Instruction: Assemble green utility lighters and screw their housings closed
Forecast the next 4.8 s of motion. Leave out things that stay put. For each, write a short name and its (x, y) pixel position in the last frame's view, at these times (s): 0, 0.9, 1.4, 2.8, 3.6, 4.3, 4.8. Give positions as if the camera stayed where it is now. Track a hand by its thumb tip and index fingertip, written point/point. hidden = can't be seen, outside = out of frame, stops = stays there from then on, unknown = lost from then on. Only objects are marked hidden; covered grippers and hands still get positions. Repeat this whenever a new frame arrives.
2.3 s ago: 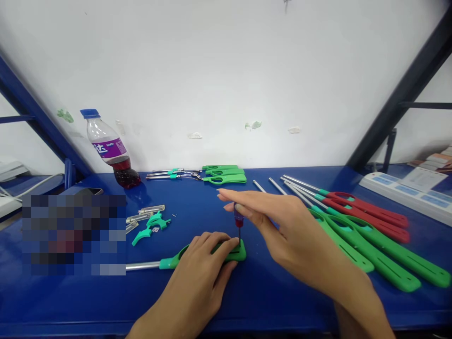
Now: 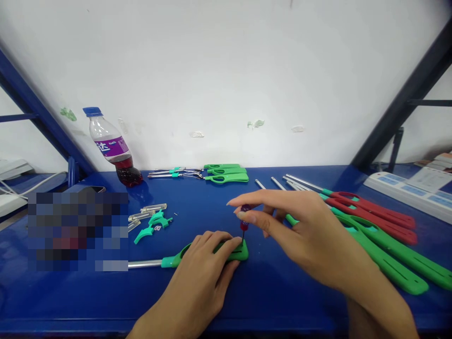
assembled green utility lighter: (186, 254) (187, 255) (188, 254) (273, 273) (293, 238) stops
small purple-red screwdriver: (244, 226) (246, 226) (247, 228) (359, 190) (349, 194) (322, 184) (283, 202)
green housing base half: (227, 179) (227, 179) (227, 179) (227, 179) (227, 179) (229, 224) (226, 239)
green housing cover half: (227, 176) (227, 176) (227, 176) (227, 176) (227, 176) (230, 219) (216, 214)
left hand: (234, 257)/(246, 244) (233, 256)/(246, 242) (233, 258)/(246, 244) outside (233, 208)/(238, 196) (200, 235)/(210, 240) (195, 210)/(201, 212)
right hand: (246, 211)/(228, 209) (244, 206)/(234, 207) (236, 212)/(246, 215) (362, 169)/(391, 151) (351, 176)/(365, 159) (315, 185)/(320, 172) (272, 203)/(275, 204)

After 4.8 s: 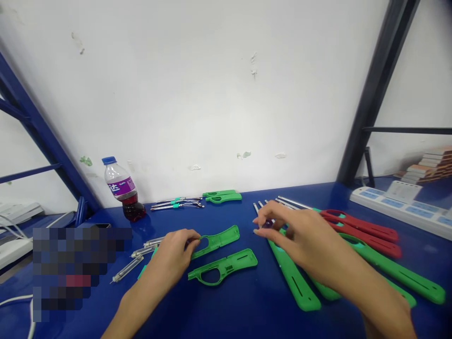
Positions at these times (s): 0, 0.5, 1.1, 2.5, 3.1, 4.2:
small purple-red screwdriver: (268, 226) (265, 250) (268, 248) (265, 251) stops
green housing base half: (225, 267) (225, 267) (225, 267) (227, 303) (227, 308) (225, 308)
metal nozzle tube with teal collar and wires: hidden hidden (170, 205) (164, 310) (169, 311) (167, 314)
right hand: (258, 228)/(260, 229) (273, 264)/(261, 261) (266, 265)/(259, 258) (255, 305)/(241, 286) (256, 309)/(242, 288) (253, 310)/(244, 290)

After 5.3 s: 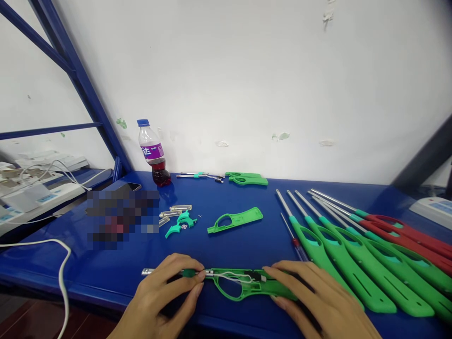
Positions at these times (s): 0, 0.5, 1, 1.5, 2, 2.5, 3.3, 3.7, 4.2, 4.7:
left hand: (193, 279)/(209, 283) (192, 279)/(211, 280) (193, 280)/(211, 279) (193, 279)/(213, 280) (191, 282)/(212, 283) (193, 280)/(212, 281) (194, 281)/(212, 279) (195, 281)/(210, 277) (224, 272)/(231, 274) (225, 271)/(232, 278)
right hand: (279, 292)/(265, 270) (272, 286)/(265, 274) (269, 286)/(266, 280) (268, 282)/(261, 278) (267, 279)/(258, 280) (266, 277)/(261, 281) (266, 279)/(260, 285) (264, 289)/(259, 290) (266, 290)/(258, 289) (267, 292)/(260, 289)

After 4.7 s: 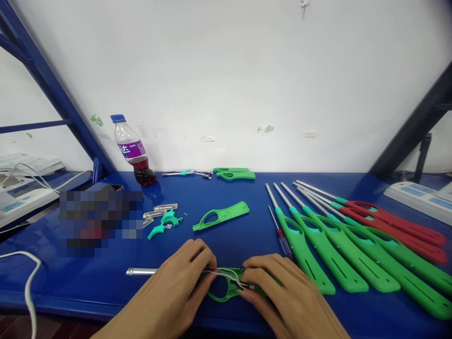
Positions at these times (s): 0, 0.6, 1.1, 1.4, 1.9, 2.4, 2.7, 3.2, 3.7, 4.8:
teal plastic trigger: (156, 230) (156, 230) (156, 230) (157, 230) (158, 229) (190, 260) (221, 290) (221, 284) (229, 284) (229, 283)
left hand: (209, 268)/(217, 275) (209, 269)/(216, 275) (195, 272)/(207, 261) (170, 231)/(175, 230) (152, 229)/(158, 222) unknown

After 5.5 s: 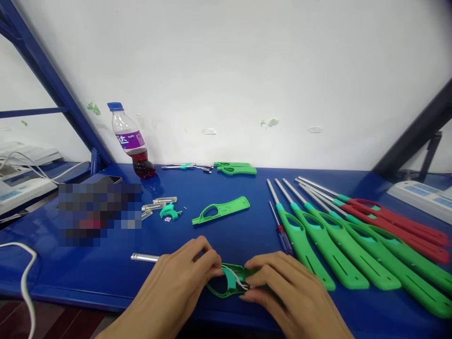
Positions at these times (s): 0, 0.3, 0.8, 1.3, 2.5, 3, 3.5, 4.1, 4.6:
left hand: (209, 262)/(216, 275) (212, 261)/(220, 273) (215, 258)/(221, 273) (214, 255)/(222, 272) (210, 263)/(222, 271) (211, 263)/(223, 275) (213, 265)/(224, 279) (219, 265)/(233, 274) (216, 267)/(231, 280)
right hand: (250, 286)/(251, 289) (250, 284)/(252, 289) (251, 280)/(252, 286) (252, 280)/(253, 286) (252, 278)/(254, 285) (252, 277)/(256, 285) (255, 275)/(258, 283) (252, 281)/(255, 289) (250, 286)/(257, 295)

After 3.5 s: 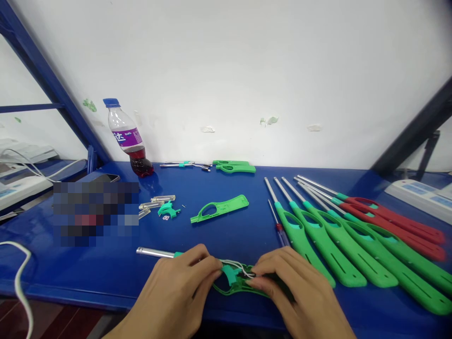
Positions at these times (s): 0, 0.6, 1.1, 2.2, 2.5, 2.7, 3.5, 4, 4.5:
left hand: (212, 263)/(222, 278) (217, 264)/(231, 272) (215, 265)/(230, 278) (217, 259)/(228, 271) (218, 259)/(227, 271) (218, 257)/(226, 268) (213, 254)/(223, 268) (215, 254)/(226, 262) (205, 256)/(225, 262)
right hand: (253, 273)/(256, 281) (250, 280)/(254, 287) (248, 285)/(255, 293) (251, 261)/(239, 268) (256, 259)/(237, 265) (255, 258)/(239, 266) (249, 259)/(238, 266) (248, 248)/(238, 252) (254, 277)/(248, 278)

